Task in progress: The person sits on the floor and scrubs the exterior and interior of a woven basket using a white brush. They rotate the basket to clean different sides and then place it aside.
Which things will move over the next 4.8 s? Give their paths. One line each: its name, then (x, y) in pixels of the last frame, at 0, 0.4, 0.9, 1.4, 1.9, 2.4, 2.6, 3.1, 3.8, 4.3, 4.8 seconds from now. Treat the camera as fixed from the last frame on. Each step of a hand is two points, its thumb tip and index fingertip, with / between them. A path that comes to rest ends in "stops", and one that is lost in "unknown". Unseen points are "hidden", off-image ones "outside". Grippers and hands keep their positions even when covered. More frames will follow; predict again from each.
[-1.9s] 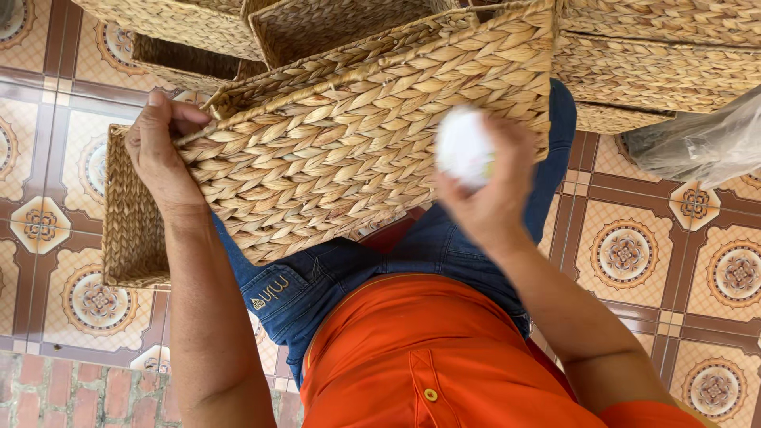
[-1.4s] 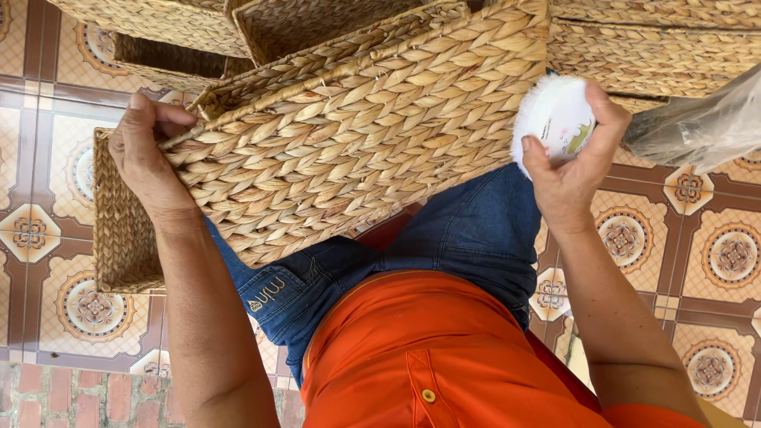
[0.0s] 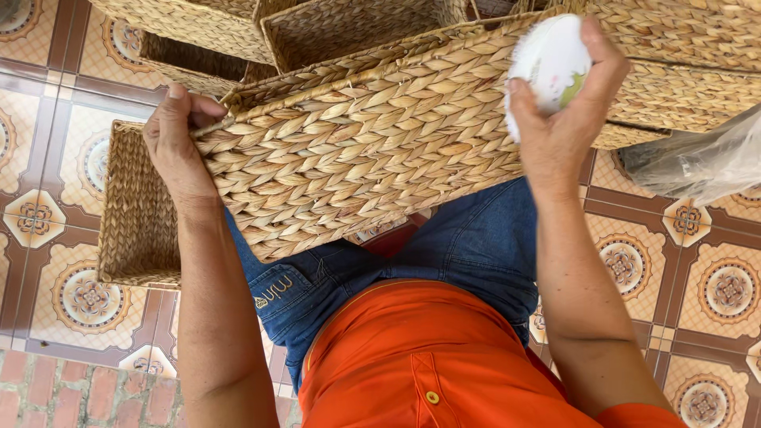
white oval scrub brush: (548, 71) (426, 89) (399, 104) (558, 61) (484, 86) (201, 160) (309, 120) (229, 193) (245, 225) (394, 205) (320, 241)
left hand: (171, 86)/(214, 110) (175, 83)/(217, 107) (173, 81)/(215, 106) (173, 83)/(214, 106) (171, 81)/(208, 103) (167, 85)/(206, 103) (167, 85)/(214, 103) (178, 78)/(222, 98) (184, 80)/(230, 102) (174, 89)/(224, 102) (185, 84)/(232, 102)
right hand: (506, 95)/(573, 39) (405, 122)/(456, 54) (383, 130)/(432, 68) (516, 76)/(586, 26) (452, 105)/(504, 53) (210, 190)/(200, 118) (304, 151)/(312, 85) (236, 223)/(230, 162) (264, 251)/(241, 202) (376, 234)/(385, 184) (330, 276)/(313, 227)

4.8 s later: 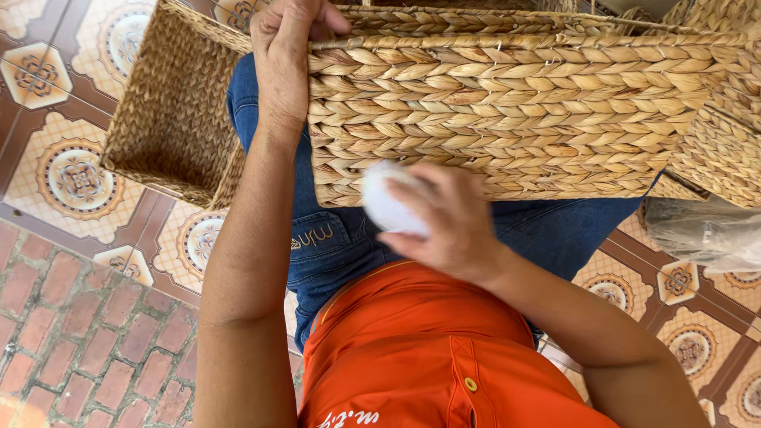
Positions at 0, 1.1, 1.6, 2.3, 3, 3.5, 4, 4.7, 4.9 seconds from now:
rectangular woven basket with cut-out handles: (499, 111) (489, 113) (490, 107) (458, 114) (582, 12) (524, 73) (513, 79) stops
white oval scrub brush: (395, 200) (441, 163) (580, 105) (662, 133) (659, 143) (660, 133) (671, 111) (654, 56) (611, 54)
left hand: outside/(341, 29) outside/(323, 32) outside/(323, 22) (690, 45)/(635, 34) outside outside/(401, 9) outside/(416, 12) outside/(412, 21) outside/(407, 21)
right hand: (389, 238)/(401, 182) (420, 193)/(455, 137) (536, 133)/(621, 82) (715, 137)/(685, 97) (719, 151)/(681, 107) (719, 142)/(688, 99) (736, 109)/(719, 70) (616, 65)/(716, 9) (567, 71)/(665, 17)

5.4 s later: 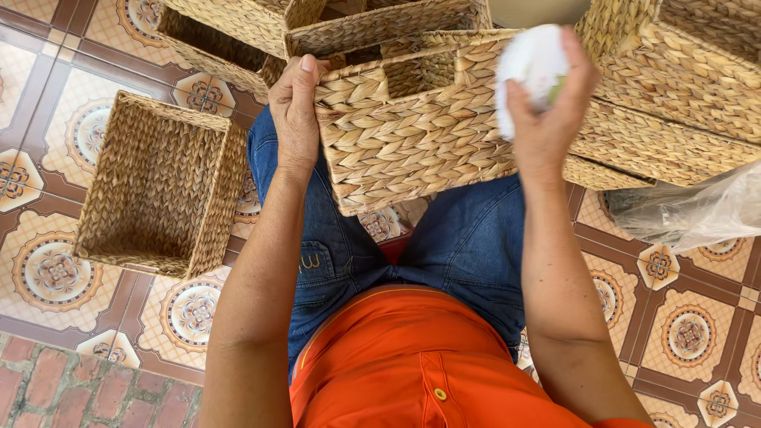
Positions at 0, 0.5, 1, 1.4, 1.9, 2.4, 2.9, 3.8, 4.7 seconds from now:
white oval scrub brush: (531, 76) (421, 89) (408, 103) (472, 99) (341, 183) (521, 127) (548, 127) (459, 112) (392, 106)
right hand: (507, 86)/(565, 43) (399, 118)/(441, 60) (385, 124)/(426, 72) (446, 120)/(499, 72) (335, 209)/(348, 155) (492, 142)/(553, 104) (516, 137)/(575, 98) (433, 133)/(483, 87) (372, 134)/(409, 71)

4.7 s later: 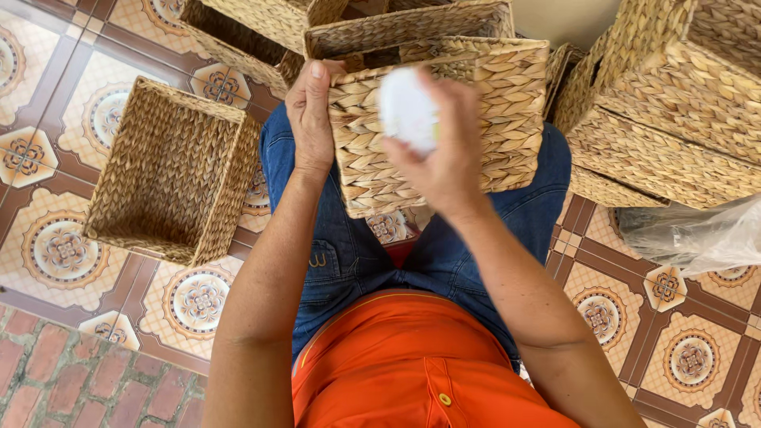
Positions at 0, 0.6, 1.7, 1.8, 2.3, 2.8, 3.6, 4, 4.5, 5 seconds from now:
white oval scrub brush: (409, 112) (323, 139) (510, 161) (519, 160) (458, 168) (417, 181) (396, 168) (569, 126) (398, 176) (426, 180)
right hand: (386, 139)/(428, 78) (308, 169)/(334, 105) (482, 184)/(533, 143) (489, 175)/(544, 138) (439, 192)/(479, 149) (400, 205)/(436, 158) (383, 194)/(410, 139) (541, 139)/(602, 98) (387, 201)/(410, 154) (409, 202)/(447, 162)

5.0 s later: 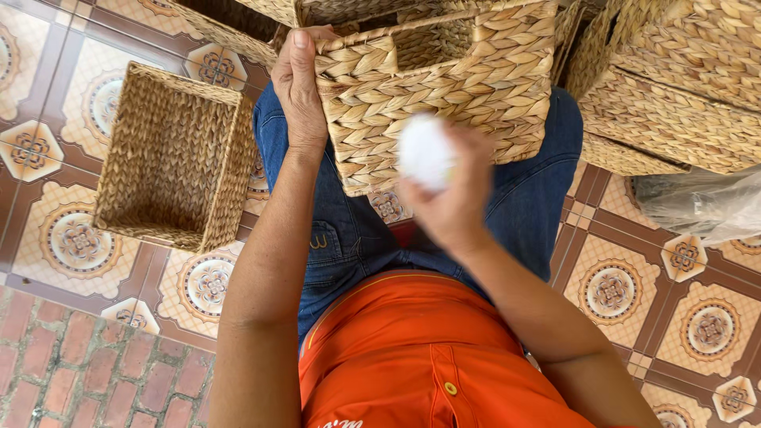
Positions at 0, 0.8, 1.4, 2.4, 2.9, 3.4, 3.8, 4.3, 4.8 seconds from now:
rectangular woven basket with cut-out handles: (438, 97) (437, 95) (435, 97) (434, 96) (442, 107) (435, 97) (352, 89) (361, 52) (417, 116)
white oval scrub brush: (426, 152) (364, 165) (537, 94) (339, 138) (567, 119) (559, 138) (568, 142) (550, 119) (574, 151)
left hand: (298, 38)/(334, 42) (297, 36)/(333, 42) (300, 38)/(336, 44) (298, 40)/(333, 47) (341, 25)/(341, 21) (533, 16)/(484, 20) outside/(342, 13) outside (267, 54)/(295, 51)
right hand: (409, 176)/(448, 131) (350, 194)/(375, 139) (500, 112)/(576, 70) (327, 166)/(351, 100) (556, 114)/(609, 83) (583, 137)/(600, 110) (588, 141)/(609, 114) (586, 111)/(563, 90) (609, 136)/(595, 101)

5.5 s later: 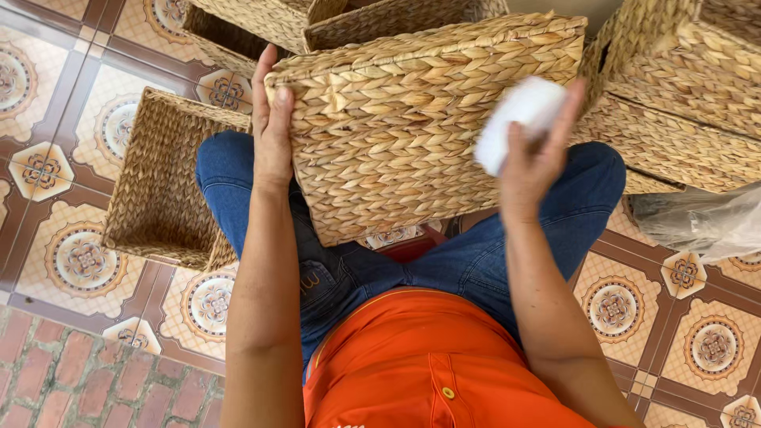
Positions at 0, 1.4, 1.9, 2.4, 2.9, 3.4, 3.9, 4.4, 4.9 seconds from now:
white oval scrub brush: (520, 122) (397, 84) (450, 111) (531, 106) (370, 89) (545, 77) (276, 110) (570, 86) (366, 146)
left hand: (284, 92)/(271, 51) (235, 84)/(261, 58) (253, 85)/(274, 56) (232, 82)/(266, 53) (225, 81)/(259, 53) (224, 83)/(258, 51) (230, 75)/(271, 50) (273, 84)/(271, 52) (267, 81)/(268, 51)
right hand: (516, 123)/(582, 92) (381, 106)/(410, 51) (426, 125)/(480, 87) (514, 117)/(567, 80) (349, 113)/(387, 60) (532, 86)/(592, 43) (261, 140)/(280, 67) (554, 95)/(622, 56) (348, 171)/(370, 117)

